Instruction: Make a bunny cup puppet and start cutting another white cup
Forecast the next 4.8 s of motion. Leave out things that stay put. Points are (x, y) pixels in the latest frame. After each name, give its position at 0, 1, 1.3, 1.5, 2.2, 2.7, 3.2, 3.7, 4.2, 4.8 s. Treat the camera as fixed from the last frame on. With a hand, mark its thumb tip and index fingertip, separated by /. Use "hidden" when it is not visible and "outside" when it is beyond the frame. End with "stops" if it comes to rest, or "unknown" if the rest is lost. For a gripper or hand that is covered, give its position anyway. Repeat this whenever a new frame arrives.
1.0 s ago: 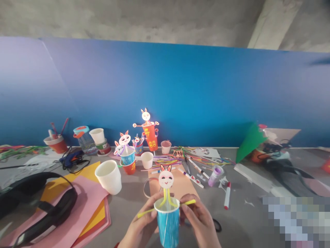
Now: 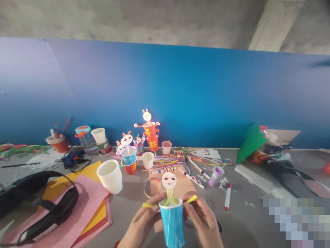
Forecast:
blue cup bunny puppet with yellow straw arms: (172, 219) (181, 220) (182, 220) (181, 222) (184, 221) (185, 215) (187, 215) (187, 215) (184, 218) (183, 221)
left hand: (155, 205)/(166, 195) (157, 199)/(160, 198) (162, 213)/(164, 213) (162, 214)/(164, 216) (161, 203)/(160, 199) (163, 198)/(167, 209) (165, 197)/(167, 199) (167, 203)/(167, 203) (166, 200)/(168, 199) (167, 195)/(171, 204)
right hand: (186, 203)/(184, 203) (192, 202)/(184, 198) (196, 206)/(186, 197) (185, 235)/(179, 194) (183, 231)/(185, 189) (180, 219)/(186, 186) (184, 217)/(187, 186) (188, 221)/(190, 187) (184, 226)/(186, 188) (175, 229)/(178, 186)

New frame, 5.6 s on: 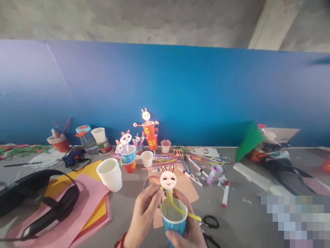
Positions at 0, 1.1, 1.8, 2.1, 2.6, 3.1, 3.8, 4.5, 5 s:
blue cup bunny puppet with yellow straw arms: (174, 219) (149, 207) (151, 200) (151, 200) (161, 190) (155, 196) (144, 194) (177, 180) (177, 180)
thin roll of tape: (151, 183) (151, 183) (151, 183) (151, 183) (151, 183) (152, 184) (154, 186) (169, 197) (168, 191)
small white paper paw cutout with red print: hidden (171, 202) (175, 205) (177, 208) (180, 203) (182, 199) hidden hidden hidden
left hand: (162, 191)/(167, 193) (138, 186)/(143, 186) (135, 188)/(135, 185) (136, 190)/(132, 182) (170, 212)/(177, 209) (157, 207)/(159, 203) (145, 204)/(145, 192) (171, 209)/(175, 213) (172, 203)/(175, 206)
right hand: (170, 231)/(172, 190) (183, 199)/(176, 195) (179, 206)/(175, 207) (184, 210)/(180, 215) (183, 204)/(180, 207) (191, 204)/(180, 201) (159, 197)/(154, 196) (181, 208)/(177, 204) (176, 198)/(176, 198)

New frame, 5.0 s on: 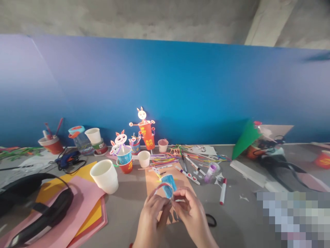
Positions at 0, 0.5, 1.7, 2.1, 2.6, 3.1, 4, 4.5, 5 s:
thin roll of tape: (163, 194) (164, 192) (163, 195) (164, 198) (154, 193) (152, 196) stops
left hand: (169, 204)/(172, 208) (168, 203)/(171, 208) (166, 202)/(167, 212) (165, 204)/(165, 214) (157, 199)/(158, 203) (178, 218)/(186, 213) (175, 207)/(176, 215) (171, 203)/(173, 212) (171, 203)/(173, 213)
right hand: (173, 199)/(173, 199) (174, 197)/(174, 198) (171, 203)/(174, 204) (172, 204)/(175, 212) (192, 195)/(189, 189) (187, 201)/(185, 173) (179, 201)/(186, 176) (180, 203)/(181, 211) (178, 203)/(178, 208)

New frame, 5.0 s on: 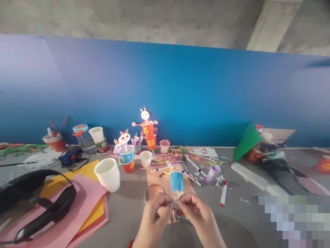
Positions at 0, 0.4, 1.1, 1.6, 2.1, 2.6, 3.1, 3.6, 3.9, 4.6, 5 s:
small white paper paw cutout with red print: (176, 205) (176, 205) (175, 207) (176, 208) (174, 207) (172, 208) (172, 212) (172, 216) stops
left hand: (173, 201)/(175, 212) (173, 204)/(173, 212) (174, 205)/(173, 215) (175, 208)/(173, 216) (171, 208)/(171, 215) (167, 208)/(169, 214) (166, 208)/(170, 214) (167, 209)/(171, 217) stops
right hand: (180, 202)/(180, 207) (180, 203)/(181, 206) (180, 204)/(178, 200) (182, 206)/(179, 203) (178, 208)/(177, 214) (177, 208)/(175, 213) (178, 208)/(174, 213) (179, 210)/(176, 215) (181, 211)/(176, 215) (180, 213)/(175, 215) (180, 214)/(175, 216)

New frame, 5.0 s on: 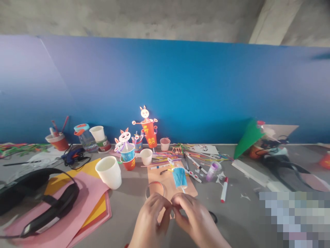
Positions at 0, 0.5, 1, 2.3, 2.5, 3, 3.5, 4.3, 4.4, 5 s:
blue cup bunny puppet with yellow straw arms: (179, 177) (179, 177) (179, 177) (179, 177) (179, 177) (179, 177) (179, 177) (170, 187) (168, 186) (163, 183)
small white paper paw cutout with red print: (172, 213) (172, 213) (177, 204) (175, 214) (175, 214) (176, 202) (184, 163) (172, 181) (169, 184) (162, 185)
left hand: (168, 206)/(172, 214) (167, 206)/(170, 214) (165, 205)/(166, 213) (172, 206)/(170, 211) (169, 212)/(171, 216) (173, 202)/(170, 209) (172, 178)/(170, 174) (159, 179)/(162, 182) (157, 176)/(160, 177) (154, 172)/(157, 174)
right hand: (180, 210)/(174, 212) (180, 209)/(175, 212) (183, 201)/(182, 208) (179, 212)/(180, 215) (180, 212)/(180, 215) (178, 203)/(181, 212) (185, 163)/(188, 168) (177, 185)/(175, 187) (174, 187)/(172, 189) (170, 189)/(164, 188)

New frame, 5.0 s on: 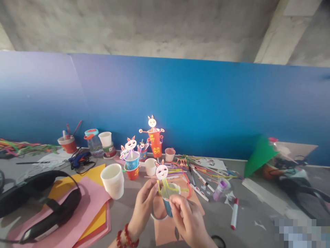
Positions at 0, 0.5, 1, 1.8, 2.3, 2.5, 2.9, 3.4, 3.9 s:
blue cup bunny puppet with yellow straw arms: (169, 198) (169, 200) (170, 206) (171, 221) (173, 226) (175, 230) stops
small white paper paw cutout with red print: (167, 200) (170, 201) (171, 202) (174, 190) (169, 191) stops
left hand: (160, 184)/(162, 187) (159, 187)/(162, 192) (160, 188)/(163, 193) (162, 192)/(167, 198) (166, 195)/(170, 203) (167, 197)/(171, 206) (167, 197)/(171, 207) (166, 197)/(170, 205) (167, 199)/(170, 203)
right hand: (175, 206)/(169, 204) (176, 206)/(172, 204) (176, 206)/(173, 208) (178, 189)/(178, 195) (172, 189)/(176, 196) (172, 191)/(177, 198) (172, 191)/(176, 198) stops

